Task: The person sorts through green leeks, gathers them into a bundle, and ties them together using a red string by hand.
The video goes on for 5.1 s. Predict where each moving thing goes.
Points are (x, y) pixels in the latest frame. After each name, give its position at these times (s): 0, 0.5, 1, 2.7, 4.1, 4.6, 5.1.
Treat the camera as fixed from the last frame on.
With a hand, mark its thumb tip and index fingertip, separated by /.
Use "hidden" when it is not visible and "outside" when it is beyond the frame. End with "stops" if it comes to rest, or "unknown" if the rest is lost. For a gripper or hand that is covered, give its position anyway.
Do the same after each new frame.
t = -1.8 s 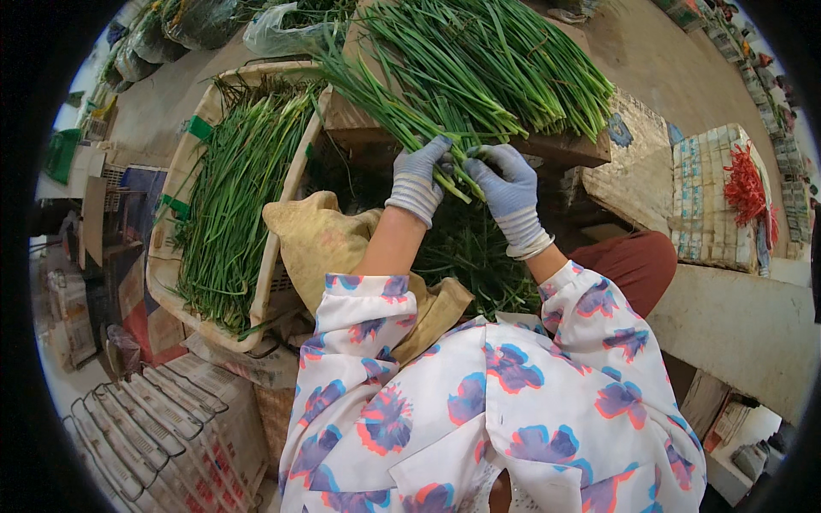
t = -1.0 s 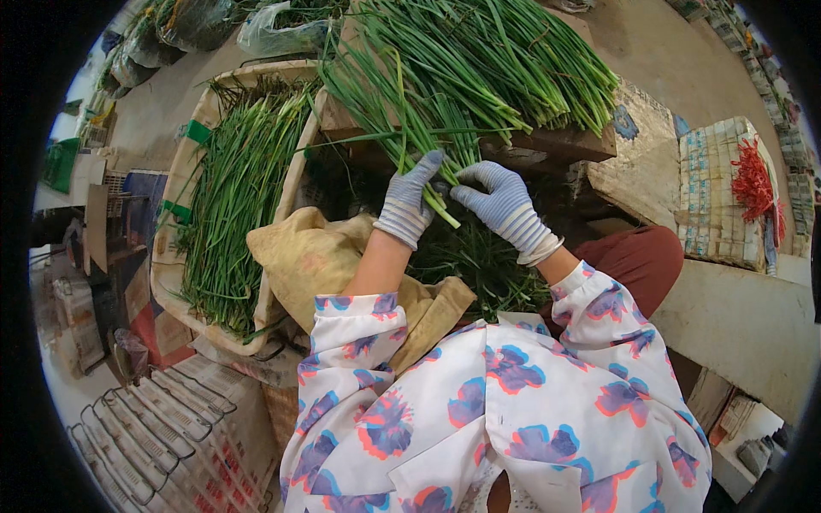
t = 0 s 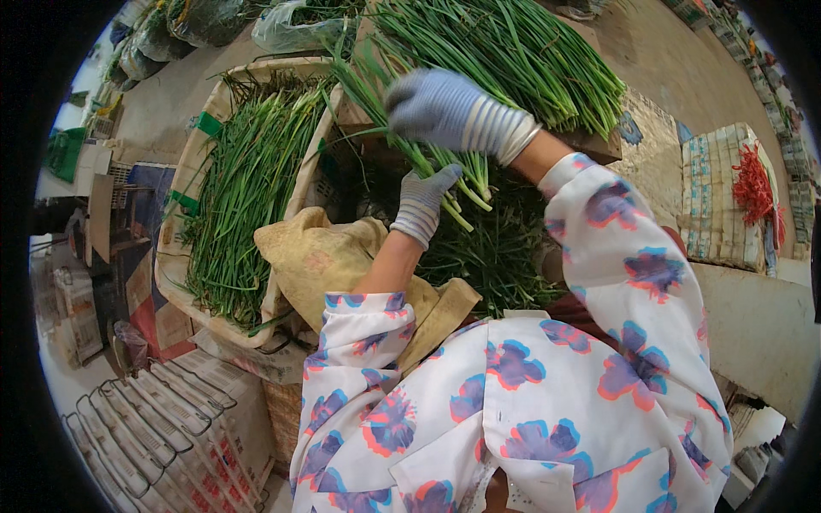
bunch of green leeks: (404, 139) (386, 120) (375, 128) (411, 113) (404, 130) (396, 120) (406, 117)
left hand: (453, 168)/(448, 165) (428, 145)/(427, 139) (432, 122)/(437, 124) (447, 136)/(453, 132) (434, 146)/(438, 132) (425, 152)/(436, 153) (442, 150)/(444, 152)
right hand: (415, 124)/(399, 114) (532, 142)/(521, 122) (541, 103)/(534, 94) (499, 233)/(493, 222) (481, 172)/(480, 171) (427, 216)/(423, 174) (492, 144)/(488, 142)

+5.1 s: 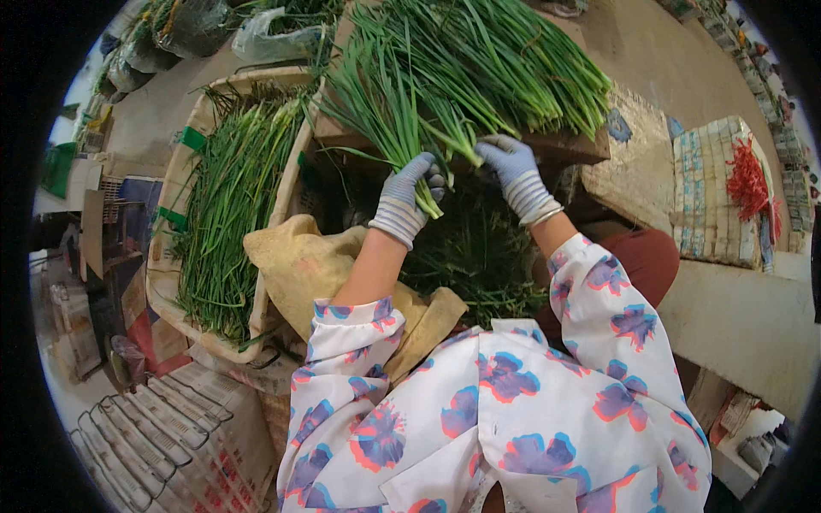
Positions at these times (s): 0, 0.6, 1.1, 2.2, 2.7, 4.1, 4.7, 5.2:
bunch of green leeks: (389, 122) (410, 112) (412, 113) (406, 122) (405, 116) (359, 104) (383, 115) (373, 121)
left hand: (426, 156)/(428, 157) (450, 142)/(451, 142) (449, 147)/(448, 149) (440, 154)/(437, 153) (446, 158)/(437, 157) (388, 129)/(396, 127) (385, 131)/(427, 134) (413, 143)/(423, 143)
right hand: (478, 147)/(475, 145) (499, 156)/(495, 147) (583, 269)/(583, 263) (486, 191)/(477, 217) (469, 179)/(466, 187) unknown

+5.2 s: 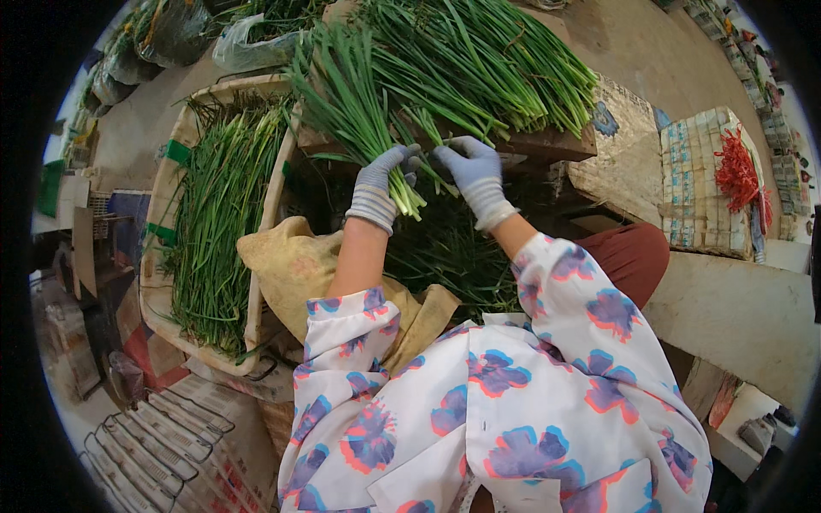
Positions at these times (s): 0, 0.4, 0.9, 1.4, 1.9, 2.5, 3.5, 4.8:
bunch of green leeks: (359, 126) (346, 121) (388, 134) (371, 136) (313, 135) (357, 122) (373, 122) (332, 121)
left hand: (400, 147)/(411, 147) (385, 147)/(392, 148) (430, 164)/(440, 142) (415, 158)/(419, 158) (358, 150)/(362, 146) (388, 138)/(392, 138) (410, 141)/(410, 144) (372, 143)/(380, 127)
right hand: (437, 149)/(442, 141) (628, 99)/(637, 88) (479, 169)/(475, 175) (468, 208)/(468, 184) (446, 161)/(447, 156) (473, 134)/(472, 123) (475, 249)/(474, 247) (560, 107)/(562, 104)

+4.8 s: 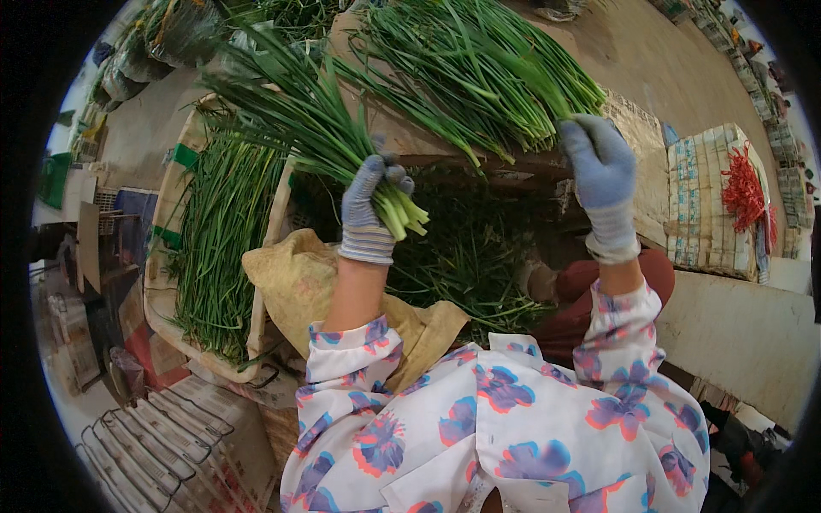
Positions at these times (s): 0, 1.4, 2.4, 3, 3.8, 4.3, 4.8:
bunch of green leeks: (331, 141) (327, 182) (254, 221) (343, 151) (373, 141) (417, 162) (406, 153)
left hand: (370, 164)/(379, 148) (361, 199)/(365, 188) (276, 256)/(285, 197) (379, 170)/(383, 166) (407, 167)/(414, 163) (444, 200)/(458, 189) (431, 181)/(444, 170)
right hand: (561, 129)/(563, 125) (501, 203)/(508, 193) (399, 117)/(383, 109) (474, 169)/(479, 155) (513, 195)/(515, 183) (479, 222)/(474, 215) (530, 291)/(523, 278)

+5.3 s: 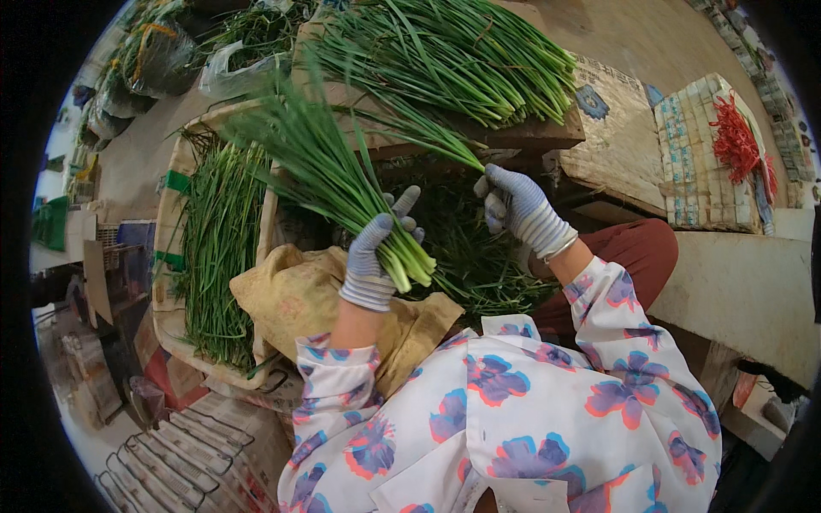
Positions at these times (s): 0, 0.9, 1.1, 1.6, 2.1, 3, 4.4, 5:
bunch of green leeks: (340, 186) (286, 164) (344, 145) (330, 144) (308, 148) (371, 158) (392, 162) (398, 171)
single green leek: hidden (398, 127) (398, 127) (410, 128) (677, 76) (431, 168) (443, 188) (467, 186)
left hand: (387, 220)/(390, 198) (343, 212)/(358, 144) (374, 161)/(392, 137) (370, 171)/(382, 147) (345, 166)/(357, 137) (409, 194)/(422, 178) (417, 195)/(432, 174) (434, 218)/(435, 190)
right hand: (493, 164)/(483, 195) (490, 135)/(500, 126) (490, 135)/(501, 134) (485, 150)/(491, 146) unknown

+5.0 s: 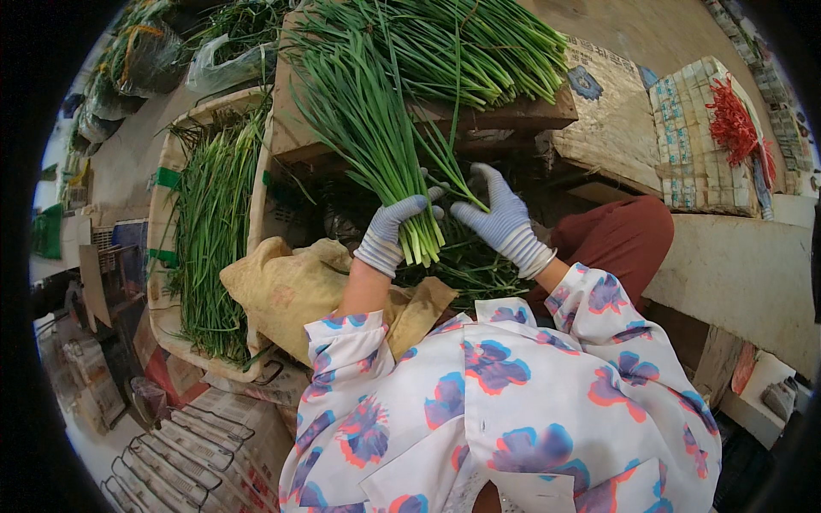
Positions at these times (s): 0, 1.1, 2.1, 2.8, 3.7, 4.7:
bunch of green leeks: (382, 156) (381, 147) (487, 37) (503, 36) (636, 31) (624, 105)
red string: hidden hidden hidden (702, 111) (572, 118) (600, 109)
left hand: (420, 202)/(421, 174) (411, 190)/(429, 162) (497, 77)/(502, 75) (500, 63)/(512, 59) (648, 57)/(631, 46) (640, 149)/(635, 142)
right hand: (463, 197)/(473, 169) (485, 274)/(483, 263) (700, 110)/(698, 113) (696, 108)/(694, 108) (579, 138)/(579, 132) (622, 118)/(643, 102)

